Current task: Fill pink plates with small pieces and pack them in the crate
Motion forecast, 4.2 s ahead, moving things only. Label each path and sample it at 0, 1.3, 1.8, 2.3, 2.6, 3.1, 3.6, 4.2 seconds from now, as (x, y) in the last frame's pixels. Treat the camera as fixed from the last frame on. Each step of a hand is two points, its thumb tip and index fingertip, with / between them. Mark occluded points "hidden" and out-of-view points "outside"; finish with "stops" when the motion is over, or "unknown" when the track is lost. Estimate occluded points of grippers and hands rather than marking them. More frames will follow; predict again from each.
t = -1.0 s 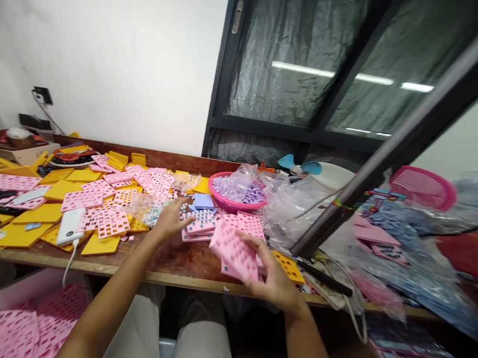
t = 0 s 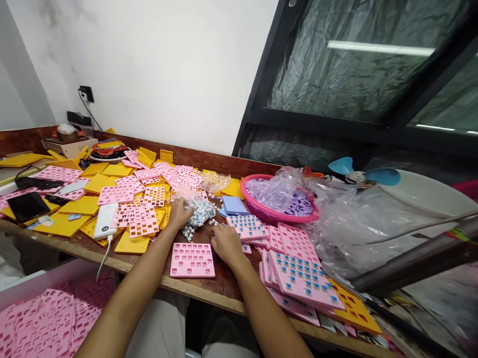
left hand: (192, 208)/(188, 205) (192, 231)/(198, 227) (196, 235)/(202, 237) (185, 229)/(187, 229) (181, 242)/(180, 245) (181, 242)/(181, 243) (178, 249)/(180, 245) (180, 247)/(179, 248)
right hand: (215, 237)/(214, 235) (202, 238)/(200, 235) (208, 232)/(207, 230) (194, 240)/(194, 239) (182, 248)/(186, 243) (185, 246)/(184, 245) (186, 250)/(186, 249) (203, 239)/(196, 238)

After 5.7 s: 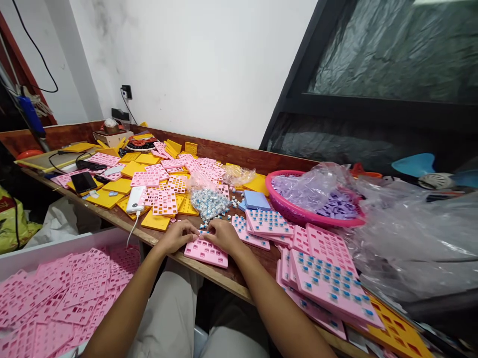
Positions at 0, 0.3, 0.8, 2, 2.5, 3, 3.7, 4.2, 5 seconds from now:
pink plastic plate with square holes: (207, 250) (207, 248) (211, 246) stops
left hand: (196, 236)/(199, 234) (196, 234)/(199, 232) (193, 229)/(195, 233) (201, 227)/(207, 227) (204, 232)/(209, 232) (202, 233)/(202, 237) (201, 236)/(202, 236) (207, 216)/(206, 215) (206, 226)/(211, 226)
right hand: (202, 234)/(209, 233) (207, 234)/(206, 232) (206, 232)/(204, 232) (213, 227)/(210, 225) (218, 236)/(213, 237) (214, 231)/(213, 231) (211, 227)/(211, 229) (214, 221)/(213, 219) (221, 225)/(217, 228)

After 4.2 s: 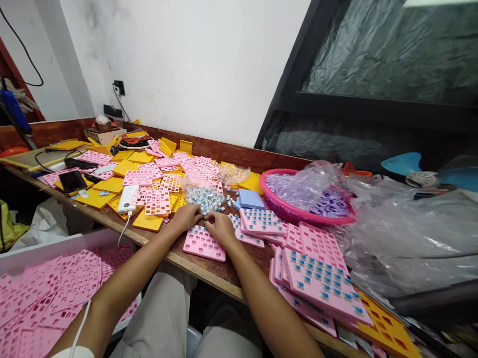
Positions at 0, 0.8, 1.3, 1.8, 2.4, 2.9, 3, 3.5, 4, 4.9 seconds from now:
left hand: (201, 216)/(199, 215) (200, 226)/(204, 226) (202, 236)/(204, 234) (201, 233)/(201, 233) (202, 234)/(200, 234) (206, 241)/(203, 240) (204, 234)/(202, 235) (204, 221)/(211, 217) (208, 224)/(216, 217) (189, 241)/(198, 237)
right hand: (208, 221)/(206, 219) (215, 225)/(211, 228) (210, 235)/(211, 232) (212, 231)/(210, 232) (213, 232)/(211, 232) (223, 225)/(216, 220) (221, 224)/(214, 219) (217, 222)/(212, 217) (217, 222)/(213, 219) (216, 234)/(211, 231)

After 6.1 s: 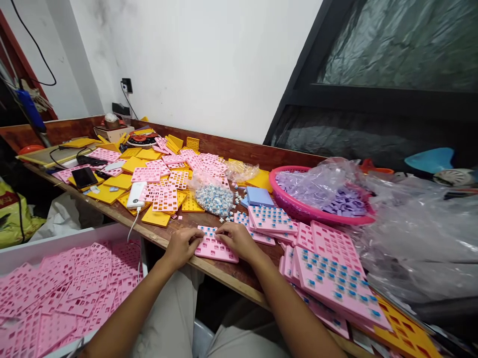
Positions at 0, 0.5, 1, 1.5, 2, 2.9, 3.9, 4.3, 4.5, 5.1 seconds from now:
left hand: (200, 239)/(205, 237) (199, 244)/(205, 240) (211, 222)/(212, 224) (222, 219)/(224, 221) (215, 226)/(218, 226) (204, 241)/(205, 243) (209, 230)/(212, 231) (230, 218)/(232, 222) (226, 221)/(230, 224) (206, 233)/(206, 231)
right hand: (218, 235)/(215, 236) (217, 236)/(214, 239) (232, 225)/(227, 223) (226, 227)/(227, 227) (229, 231)/(227, 230) (234, 243)/(229, 240) (234, 227)/(233, 229) (233, 231)/(232, 231) (233, 232)/(232, 233) (228, 227)/(228, 230)

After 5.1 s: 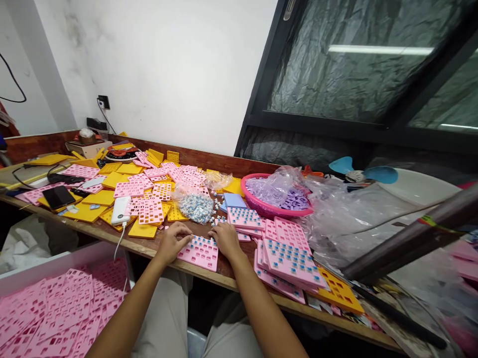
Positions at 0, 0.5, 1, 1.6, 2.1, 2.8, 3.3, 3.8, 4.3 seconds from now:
left hand: (192, 237)/(193, 236) (195, 248)/(201, 242) (196, 247)/(200, 245) (199, 252)/(201, 237) (205, 260)/(204, 234) (205, 260)/(204, 235) (207, 268)/(205, 235) (208, 224)/(212, 223) (212, 229)/(214, 228)
right hand: (211, 231)/(211, 234) (207, 250)/(203, 245) (206, 248)/(201, 243) (207, 245)/(199, 239) (206, 247)/(199, 239) (205, 245)/(199, 240) (215, 248)/(206, 238) (218, 241)/(210, 240) (222, 237)/(218, 234)

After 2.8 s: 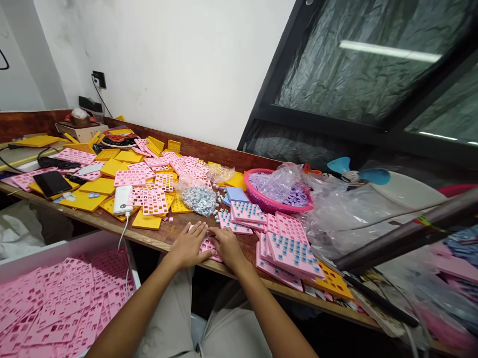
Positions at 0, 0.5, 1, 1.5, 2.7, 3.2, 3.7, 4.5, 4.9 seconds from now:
left hand: (214, 253)/(211, 228) (215, 260)/(212, 228) (216, 217)/(219, 216) (219, 222)/(220, 221) (196, 241)/(199, 239) (197, 240)/(201, 242) (193, 239)/(196, 239) (205, 211)/(209, 206) (206, 213)/(213, 208)
right hand: (212, 237)/(207, 232) (223, 240)/(214, 231) (224, 234)/(217, 233) (230, 230)/(226, 227) (218, 238)/(215, 238) (219, 238)/(216, 239) (220, 234)/(218, 234) (212, 221)/(213, 219) (229, 201)/(224, 198)

